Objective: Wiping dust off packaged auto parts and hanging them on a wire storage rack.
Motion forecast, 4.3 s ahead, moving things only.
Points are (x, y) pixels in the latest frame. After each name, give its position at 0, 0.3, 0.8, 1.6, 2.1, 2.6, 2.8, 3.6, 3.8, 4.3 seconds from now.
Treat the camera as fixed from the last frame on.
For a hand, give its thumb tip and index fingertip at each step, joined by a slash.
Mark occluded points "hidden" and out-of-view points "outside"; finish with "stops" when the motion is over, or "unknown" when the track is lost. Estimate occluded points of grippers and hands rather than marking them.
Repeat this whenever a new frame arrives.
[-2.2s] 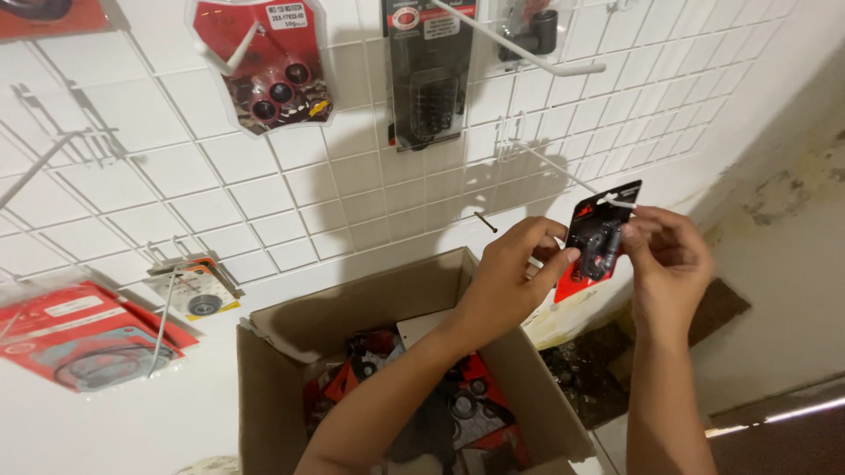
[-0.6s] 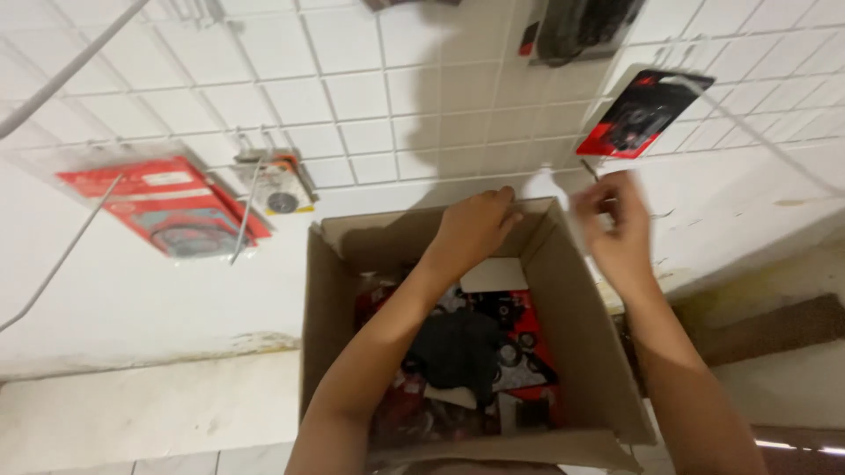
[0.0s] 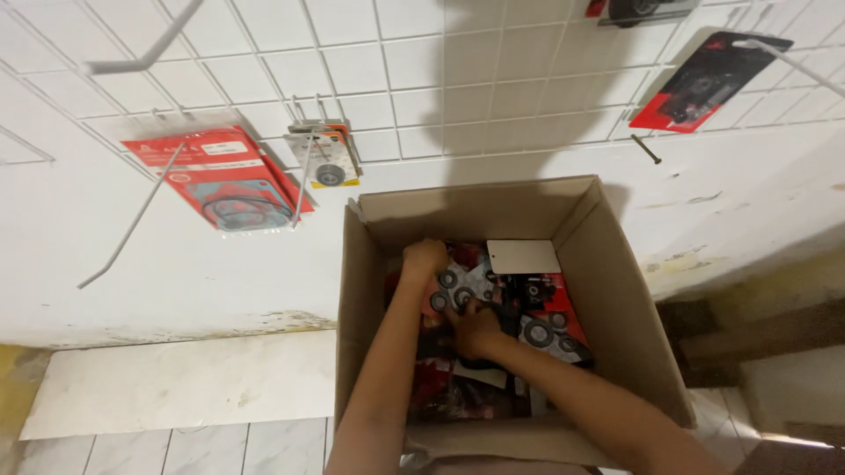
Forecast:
dark gray cleaning cloth: (486, 336) (512, 310) (617, 169) (559, 153) (535, 175) (544, 143) (523, 162) (522, 166) (541, 155) (534, 166)
gray and orange oil seal pack: (462, 285) (460, 290) (525, 204) (510, 222) (510, 243) (503, 207) (515, 225) (502, 234) (502, 223) (519, 233)
left hand: (439, 260)/(434, 260) (441, 271)/(442, 243) (487, 183)/(485, 178) (480, 201)/(498, 204) (490, 231)/(495, 233) (498, 166)/(509, 107) (517, 136)/(536, 115) (493, 122)/(519, 133) (469, 170)/(490, 187) (496, 158)/(529, 139)
right hand: (455, 346)/(448, 306) (511, 299)/(501, 276) (640, 200)/(620, 124) (552, 188)/(552, 153) (526, 201)/(532, 161) (545, 160)/(541, 140) (515, 183)/(513, 160) (517, 190)/(518, 174) (536, 180)/(536, 162) (531, 196)/(526, 181)

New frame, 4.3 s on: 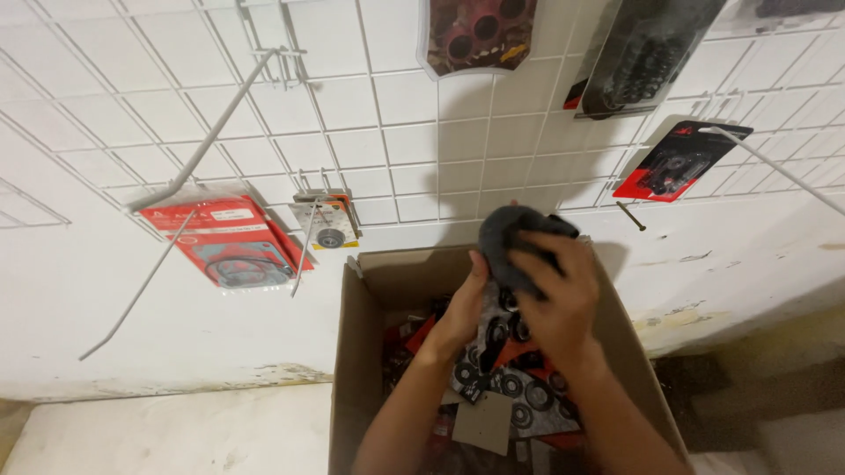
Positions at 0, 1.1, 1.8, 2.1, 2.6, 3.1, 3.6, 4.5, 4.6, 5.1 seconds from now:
dark gray cleaning cloth: (518, 245) (526, 236) (537, 236) (520, 250) (555, 232) (521, 270) (514, 268) (561, 235) (548, 244) (517, 265)
gray and orange oil seal pack: (508, 303) (505, 289) (500, 291) (506, 294) (507, 291) (501, 288) (496, 284) (510, 296) (513, 302) (499, 286)
left hand: (484, 237)/(513, 218) (452, 237)/(502, 216) (460, 253)/(514, 224) (470, 251)/(511, 215) (465, 245)/(511, 205) (453, 232)/(506, 209) (451, 234)/(507, 208) (474, 245)/(530, 216) (466, 254)/(501, 237) (472, 219)/(502, 228)
right hand: (517, 269)/(512, 257) (527, 247)/(514, 230) (533, 248)/(513, 238) (514, 258)/(495, 245) (548, 237)/(531, 224) (501, 274)/(481, 280) (494, 288)/(479, 291) (560, 229)/(534, 225) (536, 245)/(512, 247) (498, 277)/(479, 278)

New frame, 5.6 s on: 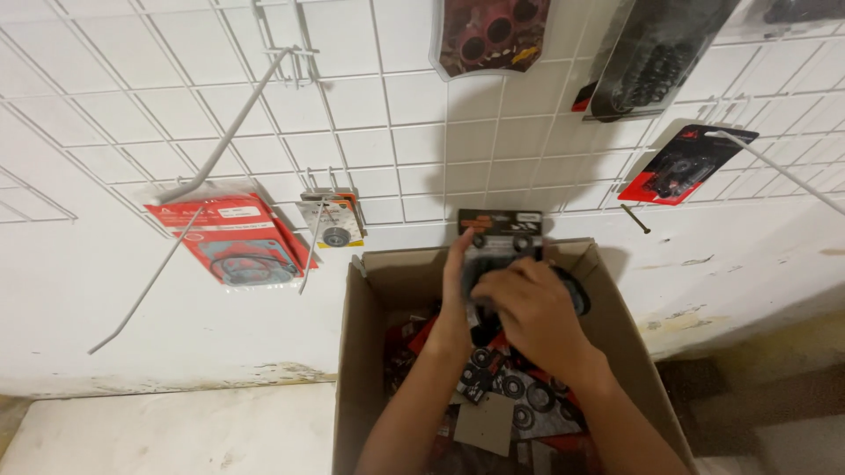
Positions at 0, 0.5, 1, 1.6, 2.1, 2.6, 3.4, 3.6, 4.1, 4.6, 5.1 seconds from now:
dark gray cleaning cloth: (519, 281) (504, 303) (539, 319) (539, 317) (555, 293) (562, 280) (553, 270) (551, 264) (554, 276) (582, 252) (579, 257)
gray and orange oil seal pack: (499, 274) (474, 264) (472, 264) (472, 266) (489, 273) (495, 280) (512, 291) (511, 287) (514, 291) (526, 296) (526, 297)
left hand: (464, 227)/(495, 233) (442, 245)/(464, 233) (421, 244)/(462, 223) (424, 248)/(463, 227) (429, 245)/(474, 239) (455, 251)/(497, 245) (465, 256)/(503, 255) (473, 244)/(505, 250) (476, 236)/(513, 244) (479, 236)/(523, 246) (488, 252)/(516, 254)
right hand: (499, 287)/(473, 281) (485, 343)/(464, 335) (532, 356)/(505, 342) (530, 354)/(502, 336) (523, 306)/(496, 308) (530, 300)/(503, 308) (545, 265)/(529, 262) (542, 265)/(529, 261) (545, 272)/(534, 264) (570, 245)/(568, 239) (569, 251)/(563, 247)

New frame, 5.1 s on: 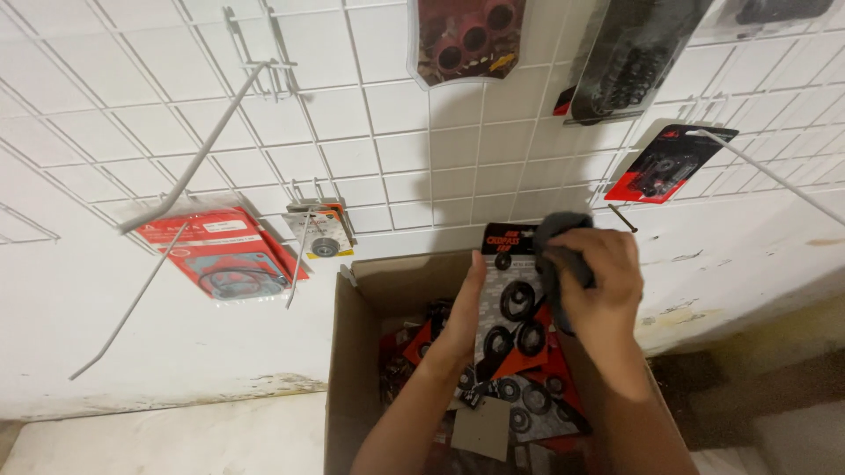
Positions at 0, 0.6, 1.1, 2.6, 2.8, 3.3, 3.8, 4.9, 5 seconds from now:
dark gray cleaning cloth: (565, 259) (543, 257) (543, 261) (555, 282) (535, 289) (538, 283) (527, 280) (507, 279) (538, 265)
gray and orange oil seal pack: (515, 300) (517, 326) (506, 312) (488, 260) (483, 261) (479, 266) (462, 262) (499, 270) (512, 289)
left hand: (476, 255)/(505, 256) (492, 254)/(521, 266) (479, 242)/(490, 255) (430, 245)/(481, 234) (421, 242)/(483, 239) (420, 229)/(433, 231) (402, 215)/(418, 226) (447, 254)/(478, 245) (465, 264)/(495, 255)
right hand: (556, 252)/(550, 249) (537, 262)/(524, 260) (538, 270)/(517, 262) (533, 301)/(513, 291) (520, 292)/(502, 291) (524, 298)/(489, 305) (515, 293)/(491, 300) (496, 287)/(492, 246) (522, 263)/(525, 221)

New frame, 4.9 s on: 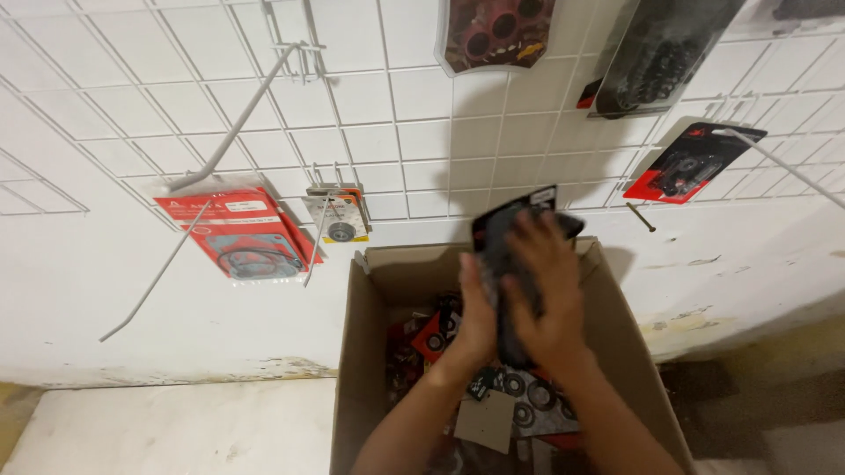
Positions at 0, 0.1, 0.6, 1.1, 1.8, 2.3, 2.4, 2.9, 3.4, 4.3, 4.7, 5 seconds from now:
dark gray cleaning cloth: (518, 270) (549, 258) (553, 254) (554, 249) (561, 247) (557, 248) (552, 255) (566, 240) (549, 251) (502, 285) (505, 281) (497, 298)
gray and orange oil seal pack: (508, 264) (521, 284) (522, 288) (524, 292) (518, 283) (527, 294) (523, 304) (519, 289) (506, 280) (470, 249) (462, 243) (474, 245)
left hand: (458, 246)/(488, 239) (476, 256)/(506, 249) (480, 253)/(509, 240) (490, 249)/(526, 251) (479, 237)/(502, 245) (503, 226)/(530, 239) (502, 227)/(526, 240) (500, 228)/(505, 234) (466, 226)/(475, 237) (407, 231)/(444, 213) (401, 232)/(465, 212) (424, 244)/(490, 219)
right hand: (506, 278)/(505, 238) (533, 255)/(538, 215) (541, 247)/(551, 208) (555, 251)/(532, 230) (568, 253)/(540, 229) (560, 259)/(531, 239) (548, 264)/(517, 246) (557, 256)/(532, 240) (545, 266)/(511, 264) (503, 340)/(464, 324) (509, 305)/(478, 291) (505, 328)/(475, 302)

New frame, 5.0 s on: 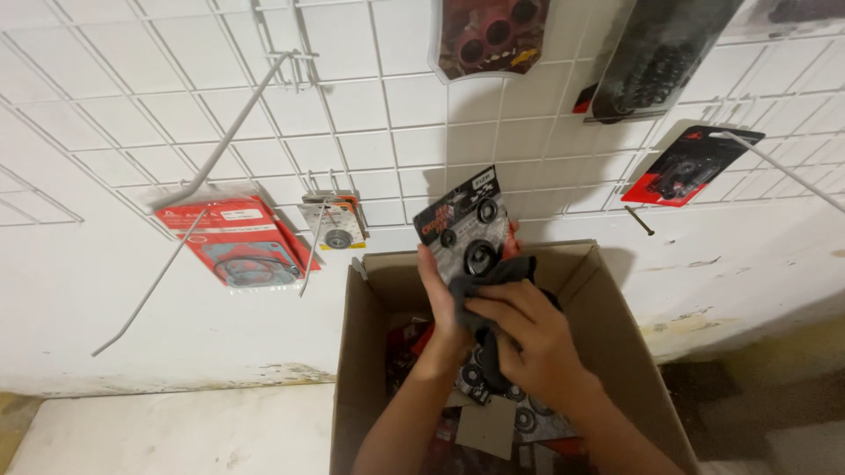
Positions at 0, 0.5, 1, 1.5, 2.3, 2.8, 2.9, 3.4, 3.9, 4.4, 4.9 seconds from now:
dark gray cleaning cloth: (495, 301) (532, 271) (511, 298) (504, 291) (548, 275) (548, 288) (538, 284) (562, 275) (602, 248) (585, 249) (578, 257)
gray and orange oil seal pack: (471, 247) (421, 249) (438, 250) (454, 250) (524, 281) (538, 289) (515, 287) (529, 294) (511, 282) (526, 300) (535, 314)
left hand: (421, 246)/(488, 221) (364, 257)/(411, 216) (367, 257)/(417, 212) (393, 266)/(468, 215) (475, 254)/(535, 244) (494, 262)/(543, 258) (470, 259)/(512, 244) (485, 263)/(523, 257) (464, 257)/(477, 248) (494, 248)/(513, 260) (511, 252)/(535, 254)
right hand: (503, 331)/(473, 305) (532, 307)/(504, 294) (512, 334)/(483, 318) (519, 329)/(483, 306) (537, 299)/(520, 272) (546, 300)/(534, 262) (551, 300)/(534, 263) (574, 278)/(563, 245) (611, 262)/(601, 232) (593, 253)/(564, 247) (576, 271)/(538, 264)

